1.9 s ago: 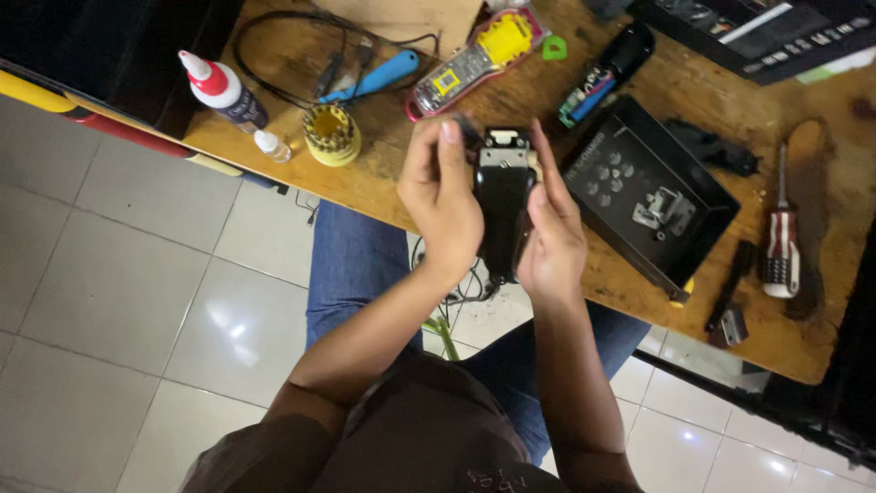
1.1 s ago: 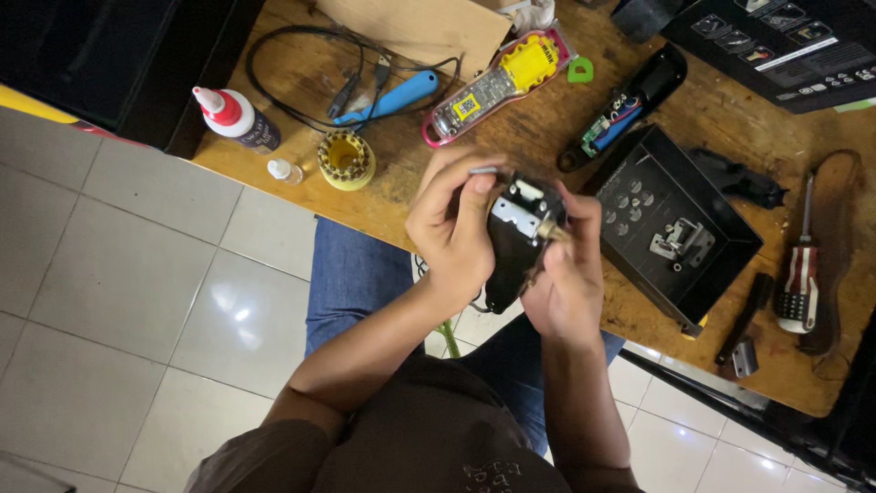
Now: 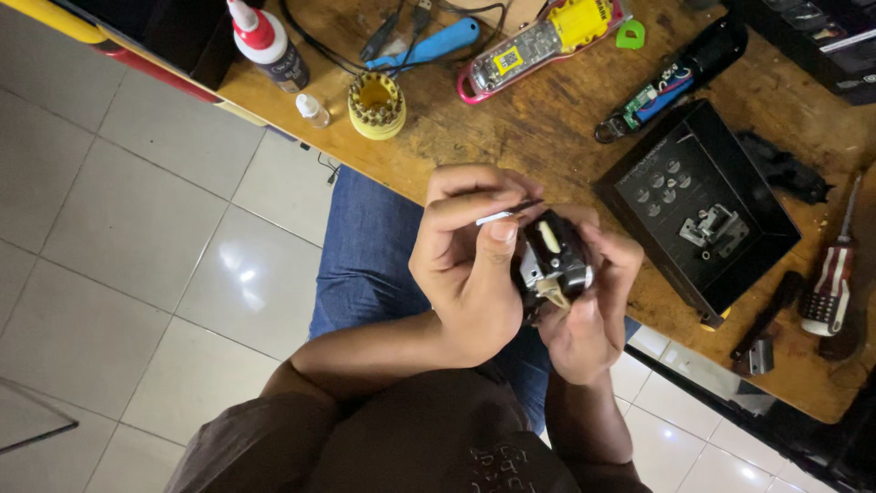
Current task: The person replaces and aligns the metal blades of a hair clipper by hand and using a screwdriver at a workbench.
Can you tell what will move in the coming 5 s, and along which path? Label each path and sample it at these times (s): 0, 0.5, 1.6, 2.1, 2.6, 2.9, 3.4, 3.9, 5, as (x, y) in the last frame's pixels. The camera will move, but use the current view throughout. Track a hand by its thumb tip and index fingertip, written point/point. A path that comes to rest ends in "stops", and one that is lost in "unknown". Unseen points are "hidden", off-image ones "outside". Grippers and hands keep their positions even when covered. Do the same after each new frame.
black hair clipper: (553, 263) (557, 274) (561, 275) (558, 271) (549, 274) (555, 276) (565, 287) (571, 293) (580, 303)
small slotted cutter blade: (508, 212) (513, 224) (549, 243) (547, 249) (534, 248) (544, 244) (549, 257) (563, 266) (600, 299)
left hand: (511, 226)/(510, 210) (513, 235)/(515, 225) (534, 266)/(538, 219) (545, 324)/(548, 236) (518, 277)/(516, 237) (524, 273)/(527, 234) (546, 316)/(532, 245) (556, 316)/(541, 261) (575, 348)/(597, 309)
right hand: (587, 300)/(586, 230) (546, 342)/(595, 246) (528, 316)/(584, 232) (524, 313)/(587, 237) (491, 286)/(582, 252) (495, 271)/(588, 254) (492, 280)/(594, 251) (519, 298)/(600, 263) (582, 293)/(624, 267)

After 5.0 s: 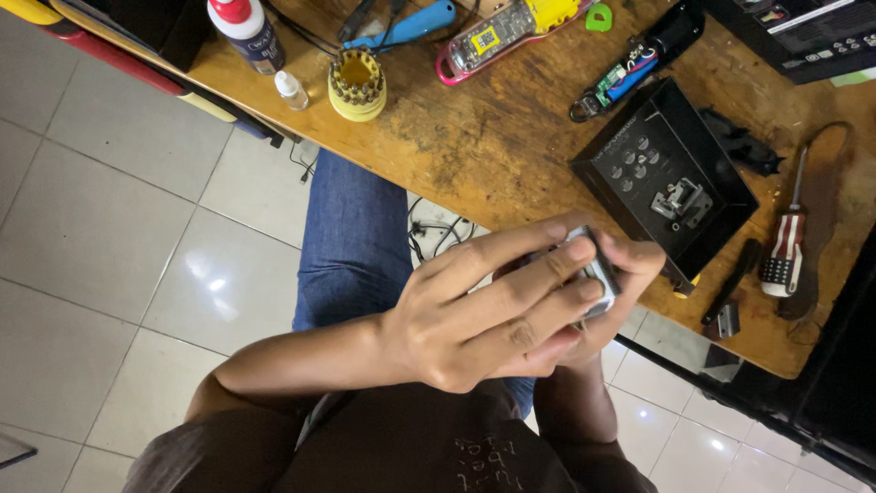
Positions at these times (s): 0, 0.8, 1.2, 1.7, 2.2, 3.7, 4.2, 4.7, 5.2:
black hair clipper: (568, 281) (543, 310) (559, 310) (606, 288) (597, 264) (613, 289) stops
small slotted cutter blade: (591, 271) (603, 267) (612, 261) (652, 249) (629, 207) (653, 251) (653, 269) hidden hidden
large toothed comb blade: (727, 320) (727, 320) (727, 320) (727, 320) (727, 320) (713, 353) (739, 362) (666, 282) (668, 265)
left hand: (568, 323)/(589, 280) (578, 269)/(596, 243) (598, 282)/(614, 243) (586, 318)/(569, 197) (600, 291)/(598, 237) (624, 324)/(635, 268) (623, 333)/(636, 276) (620, 331)/(633, 269) (624, 331)/(635, 267)
right hand: (570, 271)/(608, 244) (572, 332)/(574, 238) (603, 317)/(563, 234) (638, 309)/(630, 227) (664, 274)/(646, 188) (713, 363)/(730, 354) (766, 380)/(789, 370) (700, 314)/(730, 294) (693, 291)/(728, 275)

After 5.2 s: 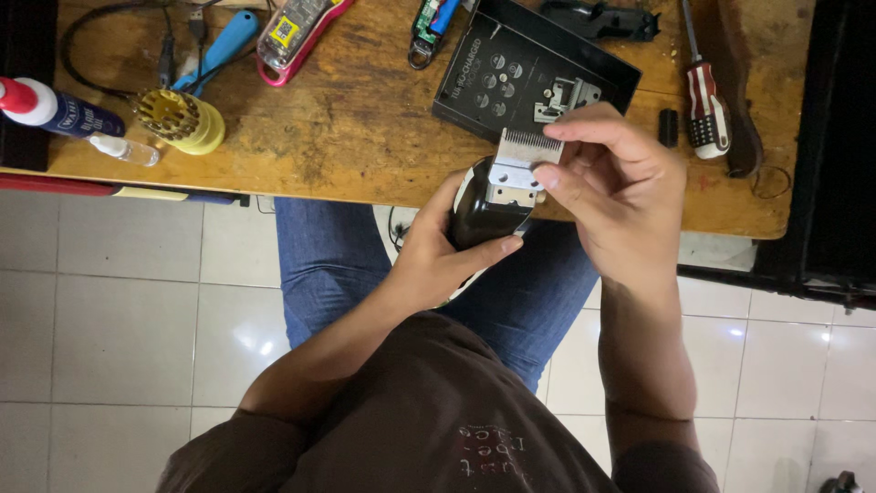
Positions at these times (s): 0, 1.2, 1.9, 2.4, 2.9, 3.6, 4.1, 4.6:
black hair clipper: (489, 214) (572, 247) (531, 234) (514, 239) (498, 242) (493, 297) (505, 296) (492, 250)
large toothed comb blade: (526, 160) (644, 249) (582, 230) (563, 237) (540, 243) (522, 336) (548, 353) (533, 269)
left hand: (515, 244)/(503, 177) (538, 278)/(538, 199) (548, 263)/(532, 188) (545, 278)/(531, 203) (519, 277)/(520, 207) (525, 336)/(503, 243) (513, 355)/(506, 242) (519, 283)/(509, 205)
right hand: (536, 175)/(552, 143) (628, 233)/(655, 199) (595, 237)/(609, 199) (573, 244)/(598, 209) (545, 253)/(572, 214) (522, 334)/(560, 297) (561, 327)/(574, 307) (537, 285)/(558, 253)

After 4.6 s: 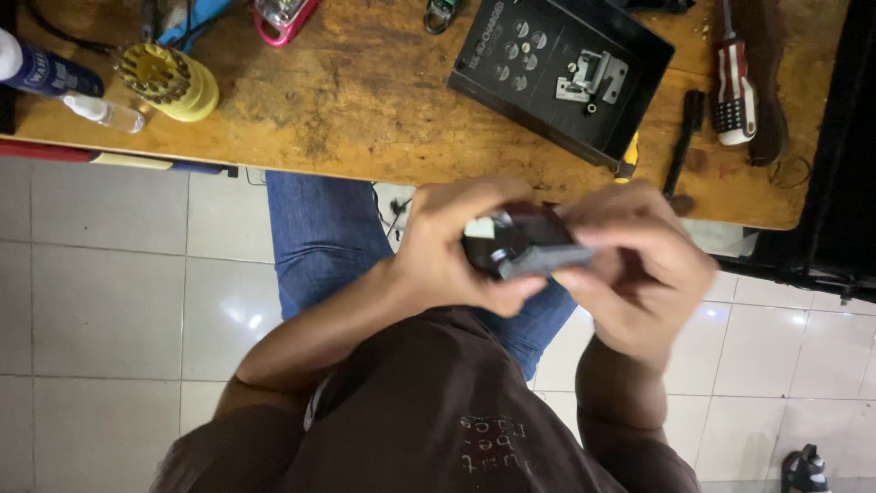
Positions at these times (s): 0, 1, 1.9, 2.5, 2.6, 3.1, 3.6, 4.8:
black hair clipper: (509, 240) (462, 211) (436, 191) (425, 195) (427, 194) (424, 156) (426, 133) (425, 145)
large toothed comb blade: (547, 260) (469, 179) (433, 166) (420, 161) (424, 160) (411, 136) (409, 121) (413, 125)
small silver screw: (526, 47) (526, 47) (526, 47) (530, 56) (543, 53) (547, 109) (553, 129) (602, 62)
left hand: (536, 275)/(529, 191) (453, 195)/(477, 175) (425, 166)/(452, 160) (406, 162)/(442, 158) (409, 162)/(442, 156) (399, 126)/(437, 136) (398, 107)/(439, 128) (399, 112)/(440, 129)
right hand: (555, 278)/(581, 246) (485, 197)/(503, 154) (553, 98)/(553, 71) (538, 72)/(540, 55) (548, 61)/(547, 52) (549, 120)/(553, 105) (562, 151)/(556, 121) (610, 68)/(616, 60)

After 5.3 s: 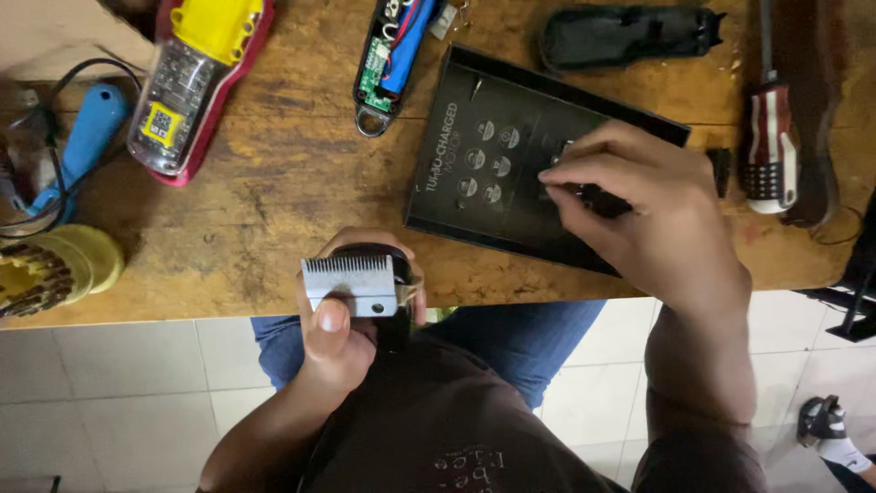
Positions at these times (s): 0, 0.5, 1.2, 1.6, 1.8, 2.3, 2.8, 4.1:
black hair clipper: (376, 299) (374, 299) (386, 304) (390, 294) (391, 302) (397, 322) (397, 324) (420, 355)
large toothed comb blade: (350, 285) (356, 286) (379, 264) (412, 278) (423, 290) (432, 311) (430, 311) (436, 318)
small silver screw: (543, 182) (545, 198) (478, 289) (417, 340) (423, 348) (435, 365) (438, 375) (451, 354)
left hand: (328, 312)/(396, 252) (336, 307)/(402, 256) (357, 292)/(397, 237) (403, 305)/(406, 245) (415, 320)/(406, 250) (430, 344)/(413, 269) (425, 341)/(415, 268) (425, 352)/(444, 293)
right hand: (552, 192)/(550, 175) (558, 206)/(554, 184) (498, 283)/(498, 276) (442, 339)/(442, 321) (443, 338)/(440, 328) (454, 351)/(474, 348) (453, 366)/(474, 358) (454, 402)/(479, 383)

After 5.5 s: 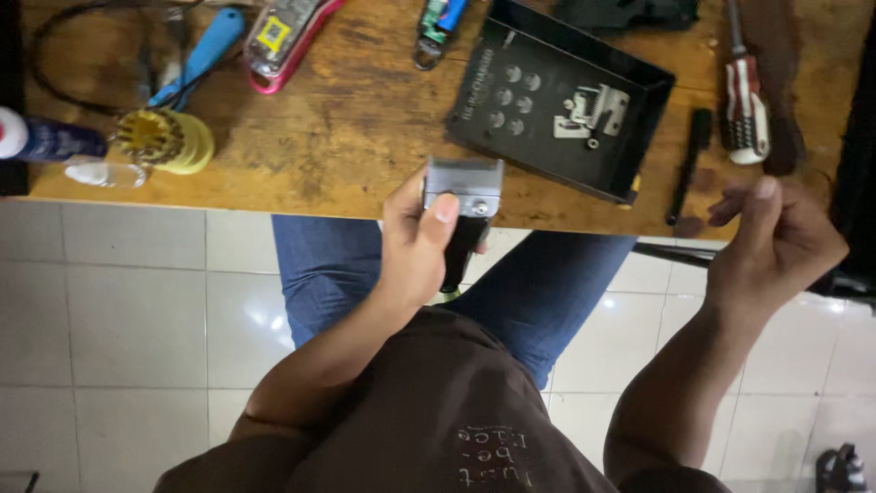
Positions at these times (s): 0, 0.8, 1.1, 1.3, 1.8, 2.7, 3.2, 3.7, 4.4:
black hair clipper: (461, 233) (470, 236) (471, 240) (470, 242) (472, 242) (462, 226) (462, 220) (460, 216) (434, 242)
large toothed comb blade: (464, 186) (473, 187) (473, 189) (470, 192) (473, 192) (478, 186) (483, 186) (479, 179) (435, 199)
small silver screw: (480, 207) (490, 207) (489, 211) (487, 214) (490, 214) (496, 208) (500, 208) (507, 195) hidden
screwdriver with American flag handle: (742, 89) (742, 89) (742, 89) (742, 89) (738, 73) (747, 307) (726, 297) (733, 291) hidden
left hand: (450, 197)/(474, 181) (465, 198)/(486, 178) (462, 202)/(483, 182) (460, 203)/(484, 188) (464, 203)/(486, 188) (466, 206)/(482, 183) (476, 205)/(483, 175) (464, 202)/(483, 174) (415, 222)/(451, 197)
right hand: (752, 182)/(729, 184) (613, 193)/(641, 146) (636, 196)/(652, 158) (662, 184)/(687, 159) (711, 129)/(753, 105) (860, 348)/(874, 317) (842, 350)/(853, 312) (840, 350)/(845, 303) (816, 209)/(803, 190)

